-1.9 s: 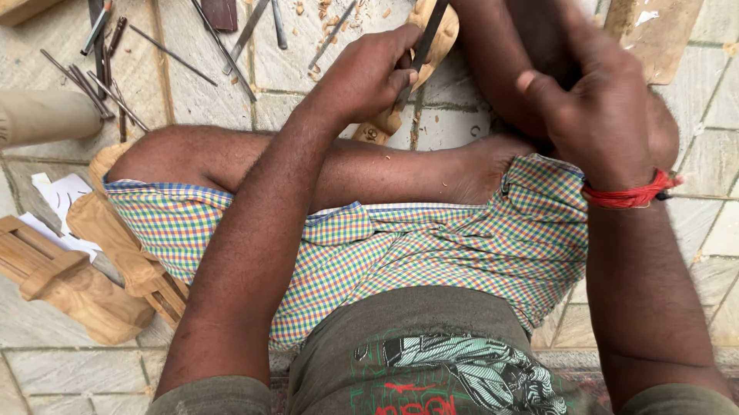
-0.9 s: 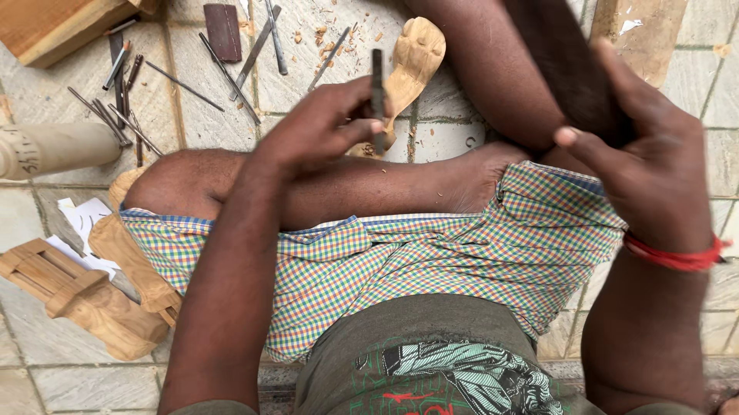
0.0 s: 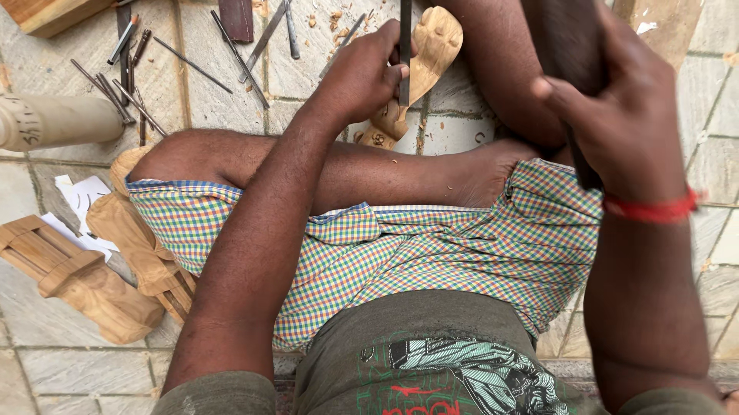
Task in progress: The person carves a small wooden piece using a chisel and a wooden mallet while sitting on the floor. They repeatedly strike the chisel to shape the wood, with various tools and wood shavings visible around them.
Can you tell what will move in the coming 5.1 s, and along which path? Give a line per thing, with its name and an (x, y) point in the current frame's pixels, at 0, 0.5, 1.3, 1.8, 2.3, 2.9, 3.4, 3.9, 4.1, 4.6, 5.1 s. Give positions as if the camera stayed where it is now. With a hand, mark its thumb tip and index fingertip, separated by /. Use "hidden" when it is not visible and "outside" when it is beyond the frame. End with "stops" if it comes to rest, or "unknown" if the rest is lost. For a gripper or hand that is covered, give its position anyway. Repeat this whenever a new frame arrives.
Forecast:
dark wooden mallet: (568, 46) (504, 24) (511, 29) (545, 25) (731, 121) (736, 128) (730, 135) (713, 137) (694, 129) (613, 11) (565, 11)
flat dark steel chisel: (405, 48) (412, 54) (413, 55) (401, 61) (412, 72) (398, 47) (339, 21) (404, 22) (423, 24) (431, 29) (433, 34)
curved carved wooden piece: (416, 78) (416, 78) (416, 78) (416, 78) (432, 49) (421, 52) (426, 93) stops
left hand: (407, 69)/(406, 52) (410, 79)/(410, 59) (410, 80)/(408, 62) (394, 91)/(390, 77) (391, 85)/(430, 86) (413, 84)/(378, 64) (343, 44)/(348, 48) (409, 31)/(414, 11) (419, 56)/(425, 31) (427, 53)/(423, 34) (425, 58)/(425, 40)
right hand: (535, 85)/(576, 3) (522, 79)/(522, 2) (516, 85)/(523, 1) (559, 108)/(591, 9) (699, 160)/(718, 116) (707, 165)/(726, 114) (690, 168)/(709, 134) (674, 172)/(695, 143) (653, 171)/(682, 133) (587, 47)/outside (558, 45)/(574, 14)

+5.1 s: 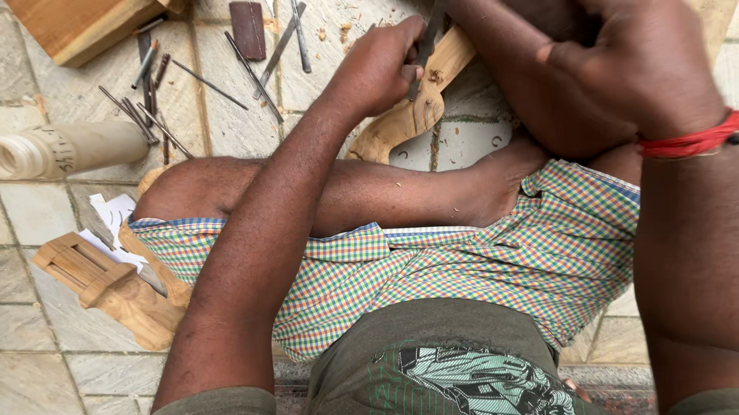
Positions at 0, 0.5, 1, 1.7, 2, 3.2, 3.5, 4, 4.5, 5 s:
dark wooden mallet: (560, 17) (546, 31) (581, 28) (575, 44) (582, 36) (581, 20) (570, 22) (605, 19) (560, 24) (577, 22)
flat dark steel chisel: (428, 41) (437, 47) (435, 47) (410, 43) (424, 50) stops
right hand: (553, 53)/(570, 20) (550, 60)/(575, 26) (549, 66)/(572, 14) (548, 85)/outside (550, 74)/outside (550, 48)/(565, 30) (540, 48)/(553, 24) (564, 55)/(576, 34) (531, 38)/(553, 21) (540, 42)/(565, 18)

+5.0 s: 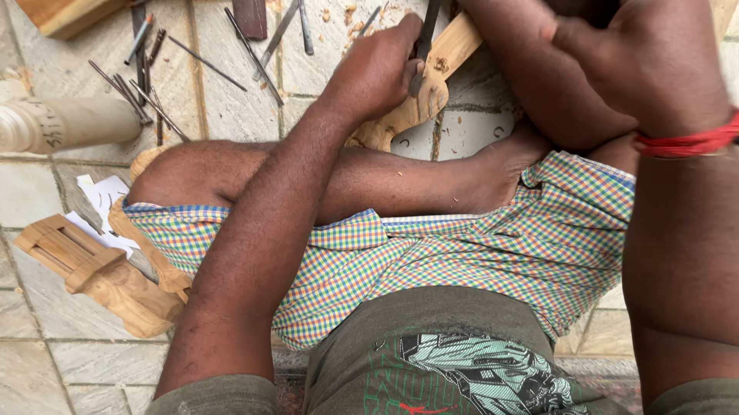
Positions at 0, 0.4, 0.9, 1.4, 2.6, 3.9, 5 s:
dark wooden mallet: (583, 12) (546, 19) (566, 13) (579, 22) (539, 54) (521, 50) (531, 22)
flat dark steel chisel: (426, 37) (428, 36) (426, 39) (412, 27) outside outside (452, 32)
left hand: (422, 60)/(413, 43) (425, 65)/(416, 49) (424, 68)/(413, 49) (415, 47)/(411, 35) outside outside outside/(476, 5)
right hand: (544, 31)/(571, 7) (555, 42)/(567, 15) (543, 47)/(562, 5) (554, 60)/outside (528, 118)/(565, 19) (512, 103)/(524, 3) (539, 97)/(587, 3)

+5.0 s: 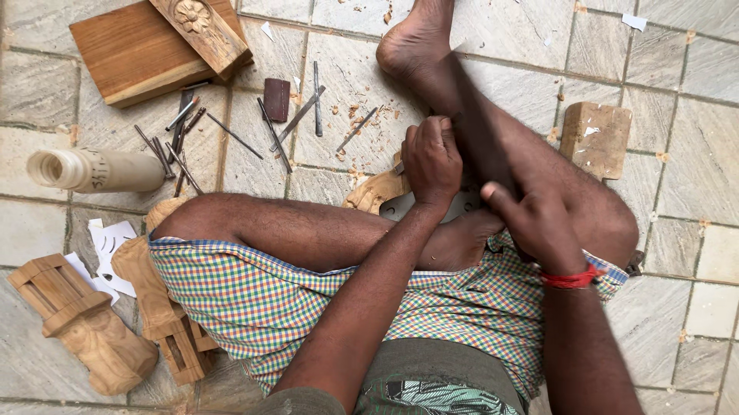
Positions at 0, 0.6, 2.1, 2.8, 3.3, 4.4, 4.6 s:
dark wooden mallet: (483, 138) (507, 133) (490, 143) (491, 139) (518, 129) (533, 155) (531, 154)
flat dark steel chisel: (430, 141) (443, 122) (453, 130) (452, 131) (457, 130) (393, 121) (394, 125)
left hand: (447, 121)/(445, 126) (445, 114)/(446, 116) (457, 120)/(458, 124) (458, 118)/(458, 123) (459, 122)/(459, 127) (396, 97)/(397, 88) (394, 104)/(396, 96)
right hand: (491, 184)/(515, 131) (494, 191)/(522, 132) (489, 196)/(515, 135) (484, 194)/(515, 134) (498, 190)/(531, 133) (516, 200)/(539, 150) (516, 203)/(541, 152)

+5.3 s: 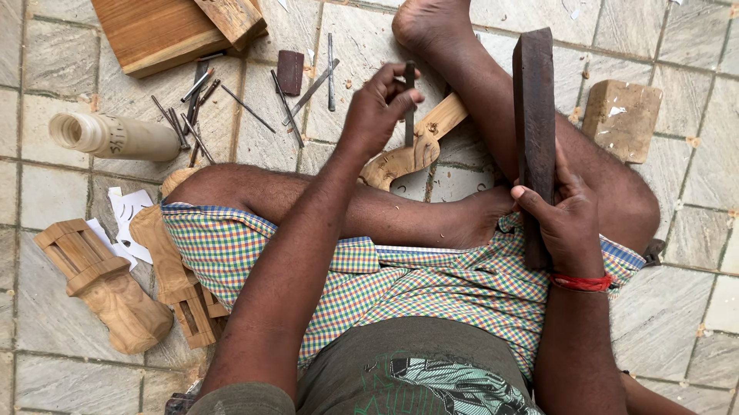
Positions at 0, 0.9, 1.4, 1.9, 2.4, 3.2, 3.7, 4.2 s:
dark wooden mallet: (535, 138) (477, 78) (503, 69) (474, 79) (470, 77) (477, 70) (466, 78) (457, 76)
flat dark steel chisel: (409, 104) (423, 103) (422, 103) (424, 108) (425, 108) (416, 105) stops
left hand: (421, 90)/(420, 75) (419, 128)/(415, 114) (418, 127)/(416, 112) (417, 132)/(416, 113) (416, 134)/(415, 121) (409, 128)/(410, 108) (410, 126)/(408, 112) (409, 132)/(409, 117)
right hand: (517, 192)/(548, 139) (513, 135)/(507, 65) (506, 121)/(515, 46) (505, 136)/(500, 65) (498, 129)/(499, 59) (486, 124)/(493, 49) (497, 131)/(491, 63) (493, 125)/(487, 58)

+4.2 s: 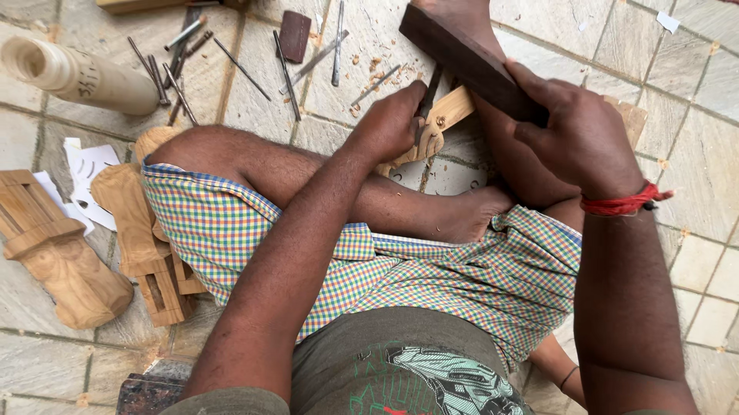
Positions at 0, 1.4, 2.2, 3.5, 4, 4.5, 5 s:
dark wooden mallet: (485, 69) (486, 70) (517, 56) (495, 93) (498, 69) (481, 58) (492, 56)
flat dark steel chisel: (428, 98) (426, 93) (428, 95) (437, 111) (414, 84) (415, 88) (419, 87)
left hand: (416, 122)/(418, 107) (421, 113)/(417, 95) (424, 119)/(419, 100) (425, 127)/(426, 116) (409, 106)/(406, 91) (411, 105)/(409, 92) (408, 111)/(411, 91)
right hand: (512, 123)/(518, 56) (511, 117)/(518, 57) (508, 112)/(525, 43) (508, 145)/(520, 78) (498, 130)/(525, 62) (489, 108)/(504, 40) (494, 110)/(505, 43)

